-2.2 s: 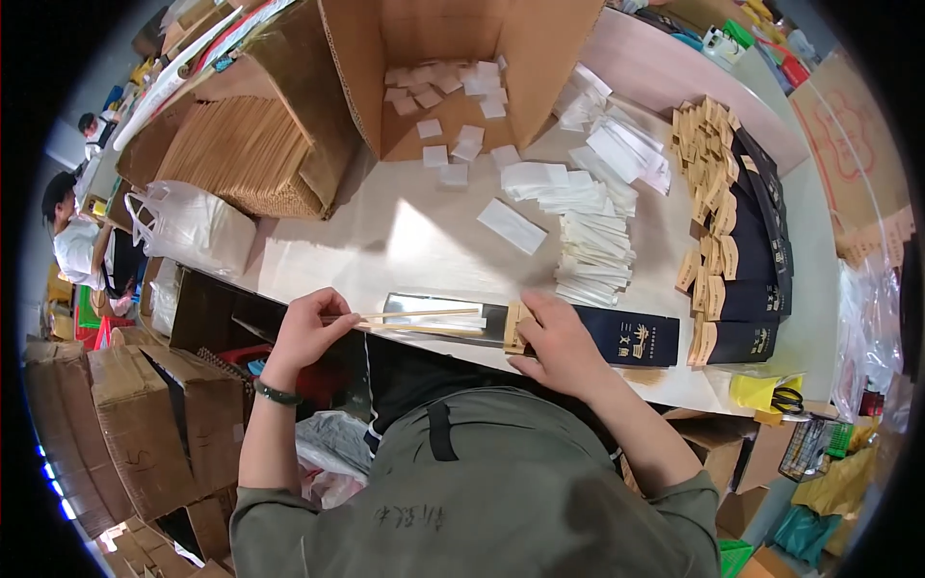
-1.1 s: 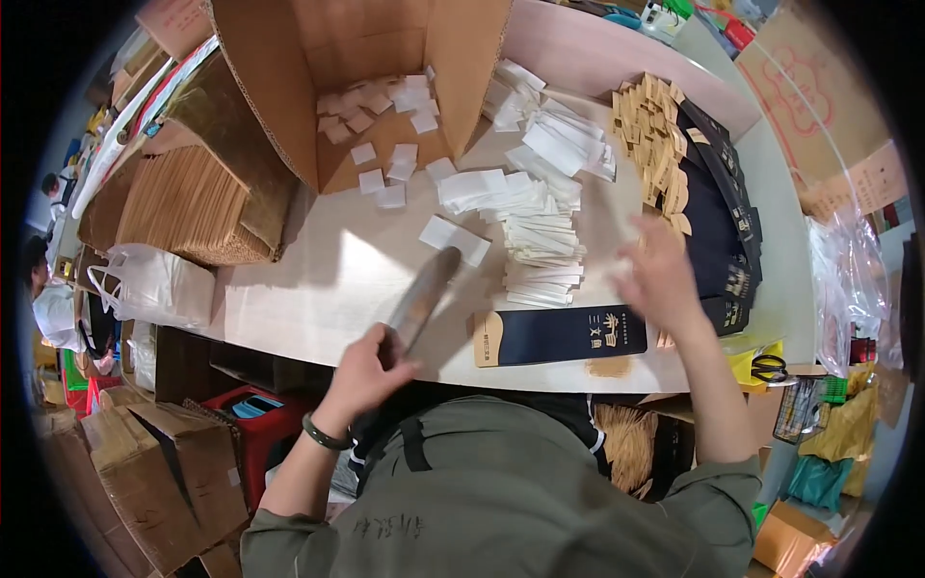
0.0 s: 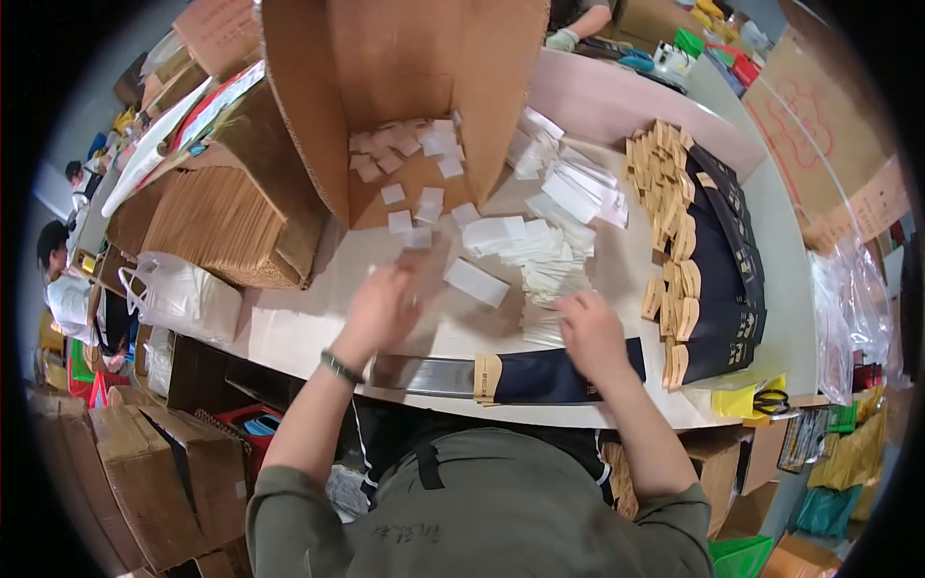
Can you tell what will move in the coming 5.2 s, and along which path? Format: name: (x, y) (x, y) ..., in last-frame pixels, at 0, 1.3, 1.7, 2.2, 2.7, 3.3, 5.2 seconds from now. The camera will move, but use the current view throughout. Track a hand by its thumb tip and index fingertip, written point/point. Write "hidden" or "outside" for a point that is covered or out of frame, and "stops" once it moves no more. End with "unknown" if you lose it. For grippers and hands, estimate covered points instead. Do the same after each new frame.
long metal scoop: (426, 376) (426, 376) (426, 376) (426, 376) (426, 376) (438, 356) (423, 371)
navy paper sleeve with tan flap: (549, 377) (549, 377) (549, 377) (549, 377) (563, 372) (585, 404) hidden
folded white napkin: (476, 282) (424, 332) (414, 375) (424, 371) (429, 371) hidden hidden
small white square packet: (400, 223) (416, 373) hidden hidden hidden hidden hidden
small white square packet: (418, 237) (418, 237) (418, 237) (418, 237) (418, 237) (418, 237) (393, 256)
left hand: (429, 308)/(428, 272) (419, 387)/(411, 362) (267, 238)/(262, 232) (239, 245)/(240, 239) (359, 371)/(361, 365) (486, 389)/(480, 366) (397, 266)/(383, 245)
right hand: (556, 326)/(554, 316) (450, 340)/(455, 332) (444, 381)/(445, 375) (449, 381)/(455, 371) (483, 404)/(493, 385) (507, 409)/(510, 387) (558, 302)/(564, 304)

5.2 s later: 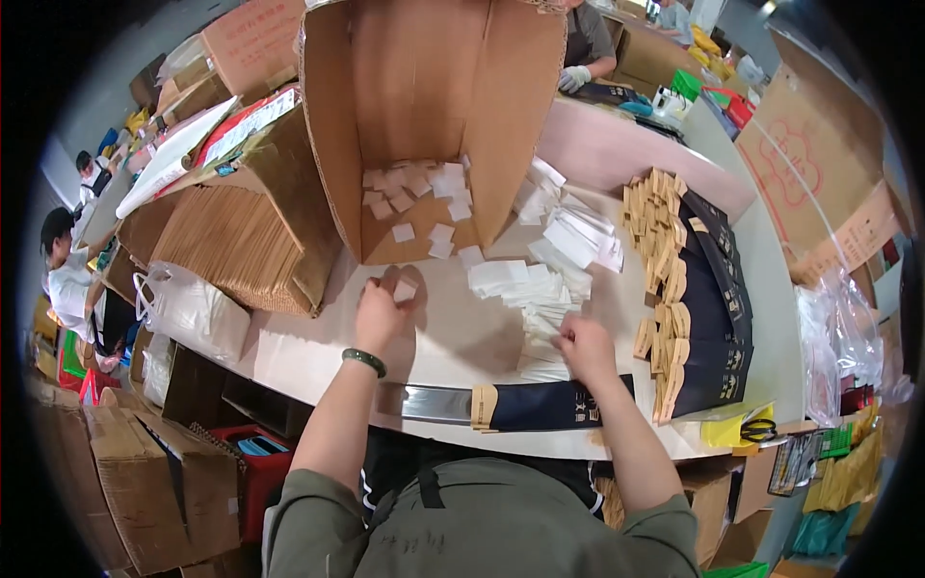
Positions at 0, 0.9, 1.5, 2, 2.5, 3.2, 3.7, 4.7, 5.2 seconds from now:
long metal scoop: (429, 403) (429, 403) (429, 403) (429, 403) (428, 383) (422, 351) (451, 377) (432, 402) (432, 402)
navy paper sleeve with tan flap: (549, 405) (549, 405) (549, 405) (549, 405) (554, 413) (709, 344) hidden hidden hidden
navy paper sleeve with tan flap: hidden hidden hidden hidden (567, 390) (567, 390) (577, 395) (539, 395) (539, 395)
pair of wooden chopsticks: hidden hidden hidden (398, 380) (441, 390) hidden hidden hidden hidden
folded white napkin: hidden (497, 278) (428, 362) (423, 398) (439, 396) hidden hidden hidden hidden
small white square packet: (403, 290) (428, 402) (428, 402) hidden hidden hidden hidden hidden hidden
left hand: (406, 301)/(394, 279) (276, 265)/(272, 265) (282, 252)/(280, 252) (338, 391)/(341, 393) (420, 390)/(418, 380) (413, 417)/(401, 397) (427, 423)/(411, 385) (465, 257)/(465, 238) (419, 408)/(415, 399)
right hand: (558, 341)/(563, 343) (518, 269)/(520, 266) (451, 368)/(457, 362) (450, 413)/(454, 398) (472, 432)/(481, 408) (600, 347)/(611, 339) (492, 409)/(511, 405) (497, 342)/(498, 339) (501, 280)/(500, 278)

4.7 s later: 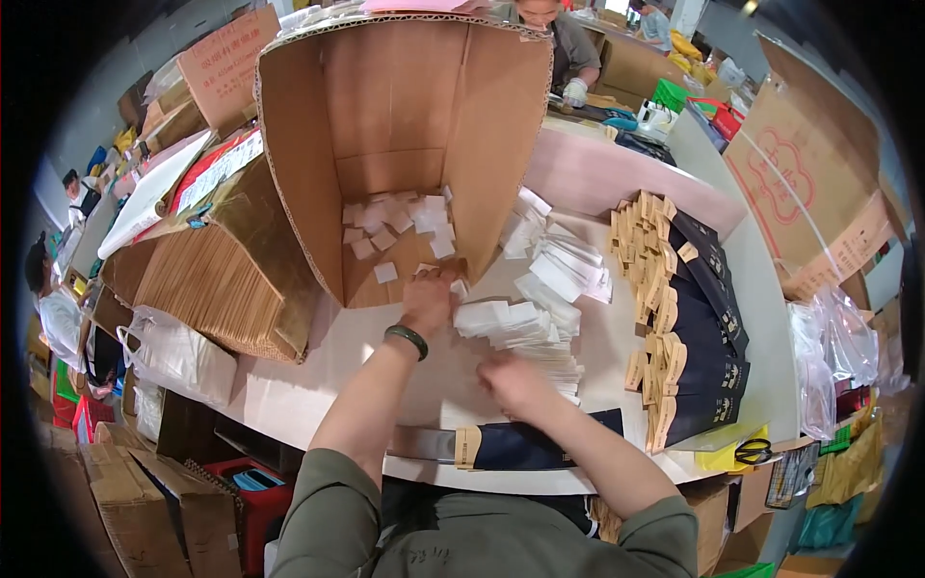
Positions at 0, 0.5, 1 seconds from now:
folded white napkin: hidden (475, 325) (403, 429)
left hand: (453, 295)/(452, 275) (412, 452)/(408, 442) (260, 299)/(256, 293)
right hand: (488, 384)/(489, 381) (491, 318)/(489, 315) (422, 430)/(428, 422)

